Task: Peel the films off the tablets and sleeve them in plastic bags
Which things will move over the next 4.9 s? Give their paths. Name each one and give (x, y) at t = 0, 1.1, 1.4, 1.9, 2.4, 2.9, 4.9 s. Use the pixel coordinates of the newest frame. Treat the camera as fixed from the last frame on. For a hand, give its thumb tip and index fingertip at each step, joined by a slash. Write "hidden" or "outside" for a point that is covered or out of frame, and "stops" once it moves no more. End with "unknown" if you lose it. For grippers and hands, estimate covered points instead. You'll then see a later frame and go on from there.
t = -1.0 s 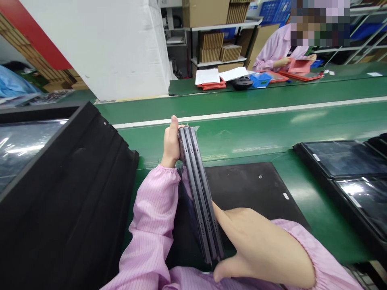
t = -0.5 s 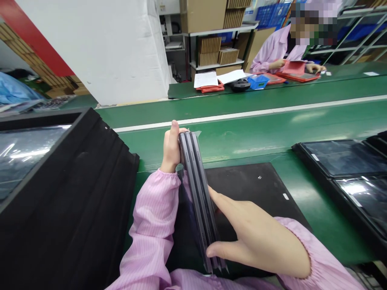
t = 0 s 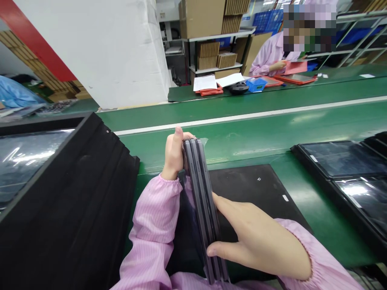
grey tablet in clear film: (210, 209) (214, 225) (217, 227) (221, 231) (167, 252) (192, 202) hidden
grey tablet in clear film: (204, 211) (208, 221) (209, 222) (211, 224) (150, 248) hidden hidden
grey tablet in clear film: (198, 213) (201, 222) (202, 223) (204, 225) (142, 249) hidden hidden
left hand: (176, 123)/(197, 148) (185, 135)/(206, 159) (187, 140)/(208, 162) (189, 141)/(209, 163) (122, 189)/(169, 200) (166, 213)/(185, 201) unknown
right hand: (209, 249)/(196, 187) (213, 273)/(201, 219) (211, 273)/(206, 229) (210, 276)/(203, 222) (197, 232)/(186, 203) (203, 200)/(205, 190) (177, 246)/(171, 242)

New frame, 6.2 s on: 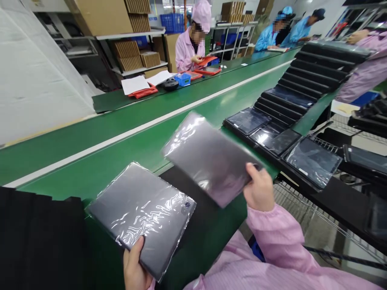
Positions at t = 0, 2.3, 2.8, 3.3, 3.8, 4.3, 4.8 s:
grey tablet in clear film: (212, 159) (217, 167) stops
right hand: (244, 163)/(244, 162) outside outside (172, 286)/outside (184, 209)/(174, 200) (181, 199)/(175, 202) (170, 225)/(177, 197)

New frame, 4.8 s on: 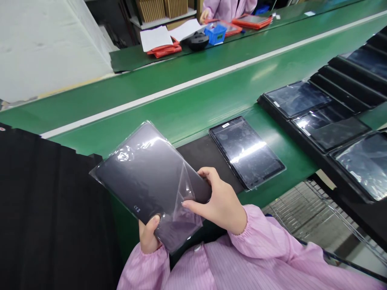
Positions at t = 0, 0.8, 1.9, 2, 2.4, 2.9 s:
grey tablet in clear film: (153, 184) (154, 185) (156, 185) (156, 185) (159, 185) (164, 184)
left hand: (156, 211)/(151, 200) (150, 214)/(150, 208) unknown
right hand: (185, 202)/(195, 176) (208, 191)/(194, 192) (208, 188)/(194, 189) (205, 187)/(193, 188) (204, 176)/(195, 173) (202, 181)/(193, 168)

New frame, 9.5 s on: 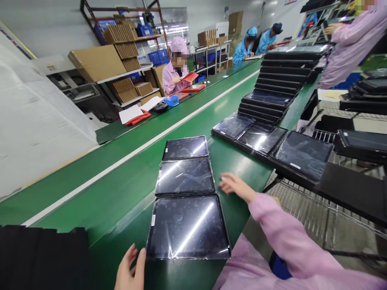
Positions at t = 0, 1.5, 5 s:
grey tablet in clear film: (186, 147) (338, 174) (307, 139)
grey tablet in clear film: (185, 176) (254, 151) (263, 127)
grey tablet in clear film: (187, 226) (219, 131) (236, 114)
flat black board: (186, 194) (259, 161) hidden

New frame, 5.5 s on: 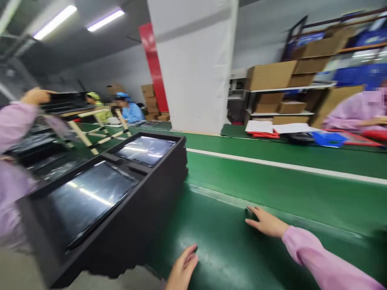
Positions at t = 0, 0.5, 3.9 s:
black foam tray holding two tablets: (118, 173) (122, 173) (236, 249)
left hand: (201, 255)/(199, 249) (4, 289)/(16, 255) (181, 210)/(185, 210)
right hand: (244, 220)/(243, 208) (178, 135)/(178, 135) (348, 289)/(339, 281)

